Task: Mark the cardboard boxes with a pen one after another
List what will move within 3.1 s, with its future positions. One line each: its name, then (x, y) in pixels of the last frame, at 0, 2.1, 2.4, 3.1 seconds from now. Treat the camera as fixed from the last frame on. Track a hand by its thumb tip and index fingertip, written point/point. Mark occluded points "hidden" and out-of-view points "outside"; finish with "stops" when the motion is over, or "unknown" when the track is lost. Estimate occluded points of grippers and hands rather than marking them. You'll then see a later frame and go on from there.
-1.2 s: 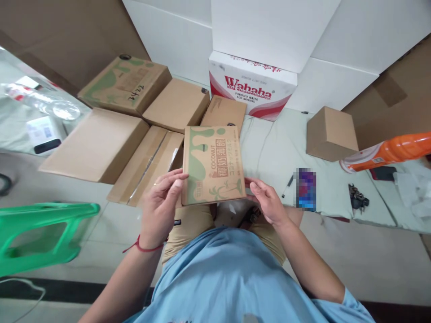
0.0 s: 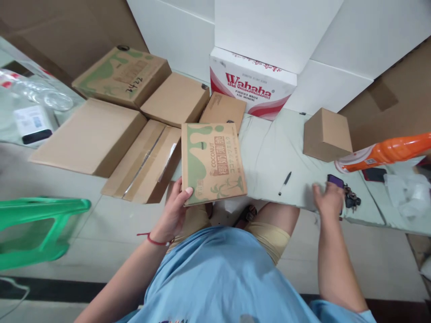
green-printed coconut carton: (213, 162) (292, 190) (310, 196) (298, 180)
smartphone: (335, 187) (344, 208) stops
left hand: (193, 185)/(192, 174) (242, 208)/(265, 189) (266, 223)/(280, 203) (279, 219)/(278, 194)

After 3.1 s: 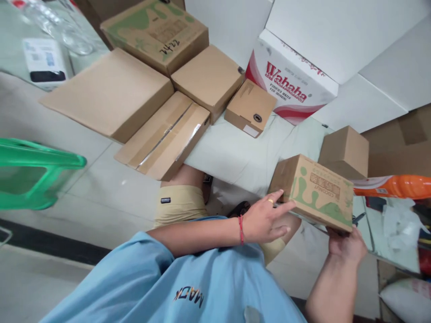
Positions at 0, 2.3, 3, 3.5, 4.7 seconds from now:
green-printed coconut carton: (314, 193) hidden (299, 223) (300, 214) (296, 211)
pen with black grip: hidden (354, 248) (370, 215) (341, 195) (349, 191)
right hand: (345, 222)/(348, 226) (370, 277)/(374, 256) (380, 210)/(373, 205) (313, 180)/(310, 182) (320, 171)/(318, 172)

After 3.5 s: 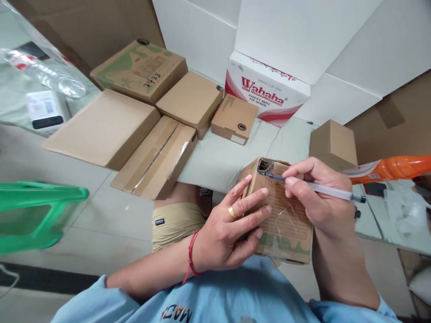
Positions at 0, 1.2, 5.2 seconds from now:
green-printed coconut carton: (279, 211) (275, 209) (269, 187)
left hand: (254, 229)/(276, 212) (252, 229)/(275, 210) (273, 234)/(279, 212)
right hand: (285, 178)/(283, 180) (292, 168)/(291, 170) (287, 227)/(337, 201)

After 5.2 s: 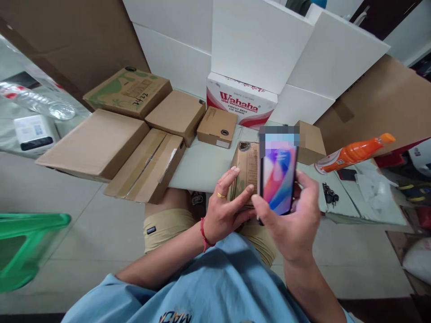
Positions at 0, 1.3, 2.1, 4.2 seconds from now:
green-printed coconut carton: (246, 172) (266, 177) (307, 200) (312, 170)
flat brown box with black round mark: (217, 127) (217, 127) (217, 127) (226, 140)
smartphone: (278, 175) (320, 199) stops
left hand: (254, 211)/(254, 189) (242, 200)/(251, 192) (282, 184)/(280, 176) (210, 141)/(209, 145)
right hand: (257, 194)/(293, 172) (274, 219)/(280, 194) (289, 226)/(300, 207) (243, 146)/(244, 149)

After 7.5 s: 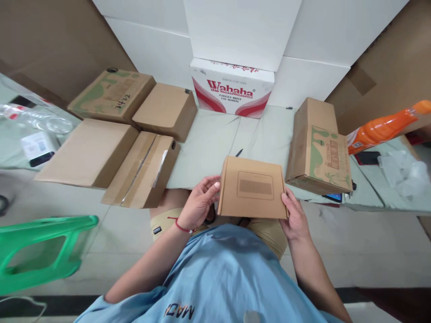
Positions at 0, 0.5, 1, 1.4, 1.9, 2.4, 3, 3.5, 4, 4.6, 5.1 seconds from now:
flat brown box with black round mark: (253, 188) (246, 193) (256, 200) (257, 197) (243, 188) (240, 170) (221, 195) (226, 182) (226, 180) stops
pen with black grip: (239, 153) (239, 153) (239, 153) (239, 153) (239, 153) (239, 153) (236, 154) (279, 151) (253, 172) (248, 175) (248, 179)
left hand: (218, 182)/(220, 176) (228, 212)/(227, 199) (230, 203)/(224, 178) (216, 191)/(221, 179) (223, 184)/(216, 177) (225, 170)/(216, 164) (200, 195)/(194, 187) (207, 182)/(201, 178) (231, 187)/(236, 178) stops
right hand: (281, 193)/(279, 183) (274, 218)/(283, 189) (275, 210)/(285, 182) (271, 203)/(278, 180) (267, 197)/(271, 179) (297, 201)/(294, 201) (238, 154)/(238, 152) (270, 147)/(272, 146) (252, 164)/(249, 167) (247, 169)/(247, 168) (245, 172)/(244, 174)

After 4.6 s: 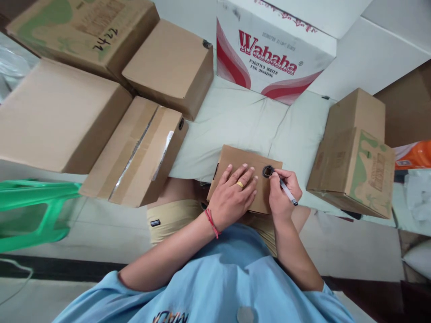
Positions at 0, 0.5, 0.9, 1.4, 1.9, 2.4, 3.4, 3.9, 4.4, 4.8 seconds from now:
smartphone: (352, 214) (352, 214) (352, 214) (352, 214) (352, 214) (352, 214) (356, 214) (353, 218) (349, 223) (299, 245)
pen with black grip: (285, 188) (282, 194) (283, 190) (287, 195) (285, 198) (291, 197) (292, 166) stops
left hand: (254, 190)/(262, 179) (254, 191)/(260, 180) (255, 190)/(258, 179) (255, 191)/(259, 180) (255, 191)/(258, 180) (256, 191)/(258, 178) (248, 201)/(259, 173) (248, 201)/(259, 173) (248, 202)/(259, 172) (263, 205)/(267, 171)
right hand: (275, 173)/(273, 171) (272, 177)/(269, 178) (276, 174)/(274, 173) (280, 180)/(278, 181) (273, 181)/(272, 182) (285, 179)/(284, 179) (348, 209)/(370, 211) unknown

